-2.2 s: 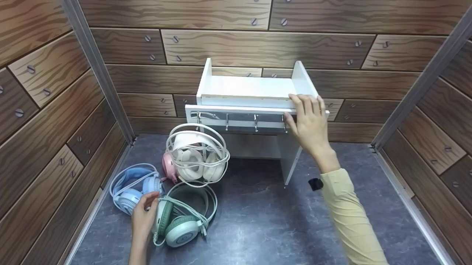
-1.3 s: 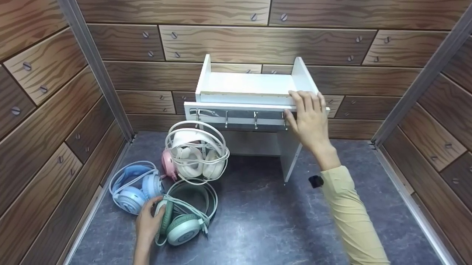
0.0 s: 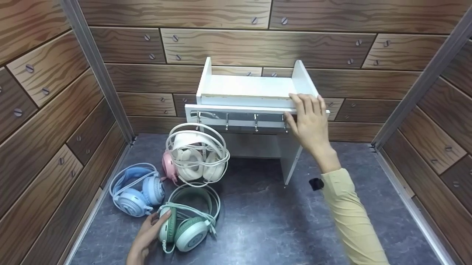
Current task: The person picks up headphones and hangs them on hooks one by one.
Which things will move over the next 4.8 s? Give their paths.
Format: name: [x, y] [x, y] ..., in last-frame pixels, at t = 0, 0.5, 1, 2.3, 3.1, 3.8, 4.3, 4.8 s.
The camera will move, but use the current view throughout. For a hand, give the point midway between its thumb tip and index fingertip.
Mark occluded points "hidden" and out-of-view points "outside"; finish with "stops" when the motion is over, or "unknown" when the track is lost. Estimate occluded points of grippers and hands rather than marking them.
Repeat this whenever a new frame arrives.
mint green headphones: [190, 216] [190, 217] [192, 218] [205, 223] [213, 225] [219, 224] [221, 222] [220, 218]
left hand: [174, 213] [178, 215] [182, 218] [191, 219] [199, 220] [203, 219] [206, 218] [205, 215]

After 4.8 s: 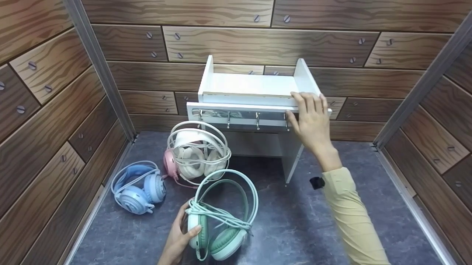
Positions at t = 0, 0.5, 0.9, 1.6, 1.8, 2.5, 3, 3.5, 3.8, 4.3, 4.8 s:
mint green headphones: [221, 216] [221, 211] [220, 207] [217, 201] [217, 200] [214, 193] [214, 189] [213, 183] [214, 181] [217, 174] [217, 171]
left hand: [206, 213] [204, 211] [203, 209] [199, 204] [198, 204] [196, 198] [195, 195] [196, 191] [196, 188] [197, 184] [197, 181]

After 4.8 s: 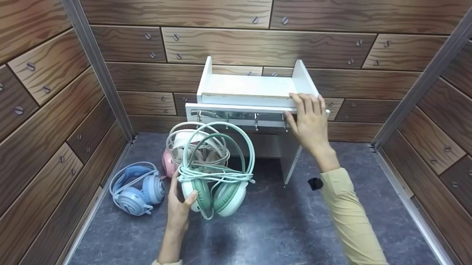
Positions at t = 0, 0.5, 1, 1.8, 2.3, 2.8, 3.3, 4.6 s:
mint green headphones: [216, 172] [218, 169] [220, 171] [221, 170] [223, 170] [224, 168] [225, 166] [227, 161]
left hand: [196, 181] [200, 179] [204, 179] [206, 180] [209, 179] [214, 181] [216, 182] [220, 180]

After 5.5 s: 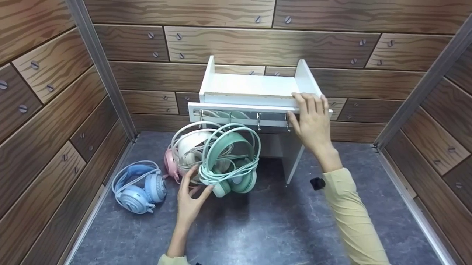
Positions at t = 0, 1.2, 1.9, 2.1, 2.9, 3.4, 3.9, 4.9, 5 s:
left hand: [212, 178] [153, 185] [133, 197] [134, 197] [136, 197] [141, 199] [139, 204] stops

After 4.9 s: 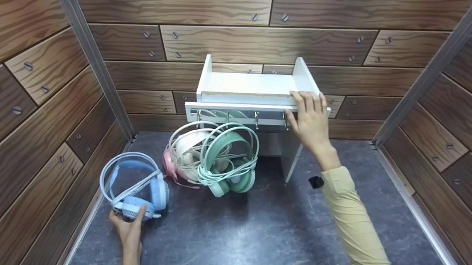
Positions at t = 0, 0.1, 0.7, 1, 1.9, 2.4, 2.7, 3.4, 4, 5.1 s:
light blue headphones: [135, 186] [135, 186] [136, 186] [137, 186] [141, 189] [150, 190] [157, 189] [170, 190] [180, 189] [204, 187]
left hand: [138, 207] [138, 207] [140, 208] [140, 209] [146, 215] [153, 215] [158, 215] [165, 215] [172, 213] [194, 207]

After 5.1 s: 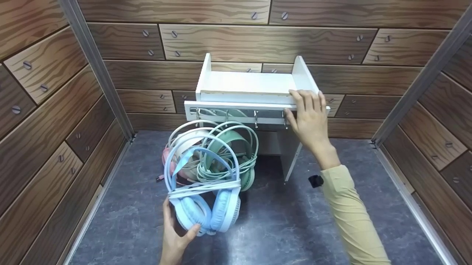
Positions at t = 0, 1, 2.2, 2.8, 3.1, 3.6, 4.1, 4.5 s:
light blue headphones: [204, 186] [219, 182] [239, 180] [245, 179] [248, 175] [250, 171] [253, 168] [252, 167]
left hand: [194, 206] [208, 201] [226, 198] [232, 195] [234, 192] [237, 186] [241, 183] [243, 183]

